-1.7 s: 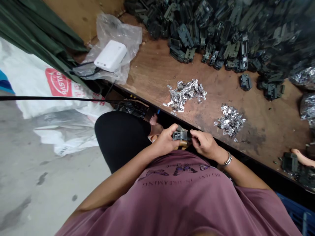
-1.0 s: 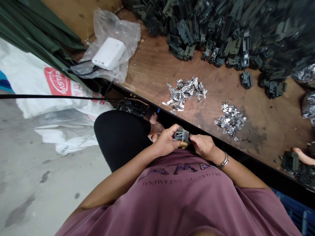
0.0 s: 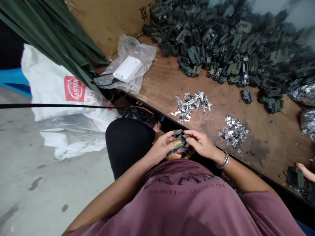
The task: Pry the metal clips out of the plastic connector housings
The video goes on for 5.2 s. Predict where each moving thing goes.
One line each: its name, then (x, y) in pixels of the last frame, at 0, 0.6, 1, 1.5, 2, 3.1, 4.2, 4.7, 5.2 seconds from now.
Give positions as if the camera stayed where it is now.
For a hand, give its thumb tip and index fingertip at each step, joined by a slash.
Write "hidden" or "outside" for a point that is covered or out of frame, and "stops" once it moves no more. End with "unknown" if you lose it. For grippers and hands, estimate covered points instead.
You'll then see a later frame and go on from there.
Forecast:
dark plastic connector housing: (178, 144) (170, 144) (183, 141) (183, 136) (183, 140) (179, 138) hidden hidden hidden
dark plastic connector housing: (247, 96) (247, 96) (247, 96) (247, 96) (247, 96) (247, 96) (247, 96) (210, 125) (198, 136)
left hand: (182, 142)/(183, 134) (177, 135)/(175, 134) (189, 138)/(188, 132) (188, 141)/(188, 133) (188, 146)/(184, 139) (187, 137)/(185, 128) (182, 129)/(178, 127) (200, 132)/(200, 135) (202, 141)/(195, 136)
right hand: (186, 139)/(183, 133) (198, 125)/(197, 126) (193, 132)/(192, 133) (190, 136)/(185, 135) (189, 141)/(183, 138) (200, 136)/(198, 132) (245, 101)/(255, 93) (212, 132)/(212, 123) (221, 132)/(220, 133)

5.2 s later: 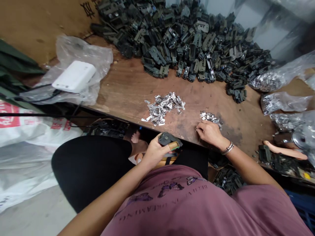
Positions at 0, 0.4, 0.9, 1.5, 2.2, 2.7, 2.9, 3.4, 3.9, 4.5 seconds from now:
dark plastic connector housing: (170, 141) (171, 145) (164, 146) (163, 144) (151, 153) (157, 153) (159, 153) (159, 153) (158, 150) (155, 145)
left hand: (178, 144)/(171, 140) (179, 149)/(176, 138) (176, 151)/(171, 141) (168, 148)/(173, 142) (163, 140)/(163, 140) (169, 141)/(167, 140) (171, 143)/(169, 140) (171, 143)/(170, 137) (167, 145)/(167, 136) (166, 147)/(165, 140)
right hand: (198, 129)/(198, 131) (185, 140)/(182, 144) (181, 142)/(179, 139) (174, 141)/(172, 138) (187, 122)/(186, 122) (186, 120)/(186, 121) (182, 119)/(182, 119) (179, 125)/(181, 125) (170, 136)/(171, 137) (167, 141)/(163, 143)

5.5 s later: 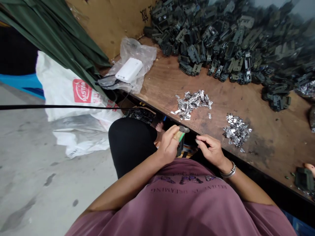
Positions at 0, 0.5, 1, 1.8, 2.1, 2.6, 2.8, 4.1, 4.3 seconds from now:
dark plastic connector housing: hidden hidden (272, 101) (268, 99) (247, 108) (196, 132) (192, 133) (192, 137) (193, 138)
dark plastic connector housing: hidden hidden (288, 100) (276, 106) stops
left hand: (182, 133)/(185, 136) (185, 135)/(182, 139) (184, 129)/(181, 125) (197, 144)/(195, 144) (199, 145)/(197, 145) (204, 136)/(200, 136) (200, 136)/(195, 135) (203, 143)/(195, 136) (203, 142)/(195, 136)
right hand: (198, 141)/(195, 140) (234, 124)/(232, 120) (269, 107)/(277, 103) (265, 100)/(268, 104) unknown

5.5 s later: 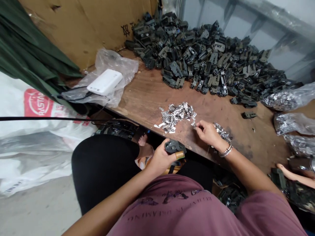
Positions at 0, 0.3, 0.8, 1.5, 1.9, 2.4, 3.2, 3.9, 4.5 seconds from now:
dark plastic connector housing: (175, 148) (177, 149) (175, 156) (175, 155) (174, 161) (171, 159) (173, 152) (170, 155) (161, 159)
left hand: (184, 154)/(177, 147) (183, 155)/(177, 149) (183, 163)/(179, 153) (182, 163)/(178, 151) (183, 156)/(183, 150) (179, 153)/(177, 149) (178, 158)/(177, 151) (175, 154)/(170, 160) (168, 148)/(169, 149)
right hand: (197, 128)/(196, 129) (189, 146)/(187, 148) (189, 156)/(182, 157) (185, 151)/(182, 149) (189, 143)/(185, 141) (193, 138)/(195, 141) (180, 152)/(178, 154) (184, 157)/(181, 155) (186, 161)/(183, 161)

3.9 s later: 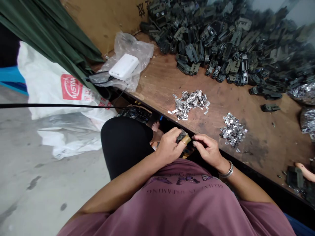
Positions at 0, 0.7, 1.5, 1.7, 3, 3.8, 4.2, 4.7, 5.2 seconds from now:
dark plastic connector housing: (183, 138) (174, 141) hidden hidden hidden hidden hidden hidden hidden
dark plastic connector housing: (270, 108) (270, 108) (267, 110) (261, 111) (197, 139) (214, 148) (211, 154) (215, 164) (199, 162)
left hand: (187, 138)/(182, 143) (181, 132)/(181, 133) (182, 134)/(180, 134) (189, 139)/(187, 141) (200, 145)/(194, 145) (218, 158)/(210, 154) (213, 160)/(207, 157) (214, 169)/(208, 155) (203, 168)/(201, 155)
right hand: (195, 142)/(192, 140) (197, 146)/(194, 146) (270, 114)/(268, 110) (266, 113)/(263, 112) (267, 121)/(267, 116) (262, 161)/(260, 155) (229, 144)/(227, 146) (221, 164)/(220, 169) (208, 161)/(204, 164)

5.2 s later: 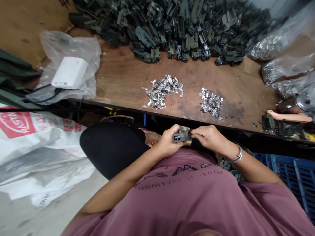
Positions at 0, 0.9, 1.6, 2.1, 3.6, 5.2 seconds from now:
dark plastic connector housing: (182, 136) (179, 135) (174, 134) (174, 134) (169, 128) (159, 129)
left hand: (191, 142)/(186, 132) (187, 143)/(180, 136) (181, 142)/(174, 135) (180, 143)/(178, 129) (174, 134)/(171, 127) (160, 121)/(163, 126)
right hand: (193, 134)/(191, 139) (192, 137)/(188, 137) (188, 131)/(186, 128) (183, 130)/(180, 125) (174, 128)/(170, 129) (211, 138)/(208, 138)

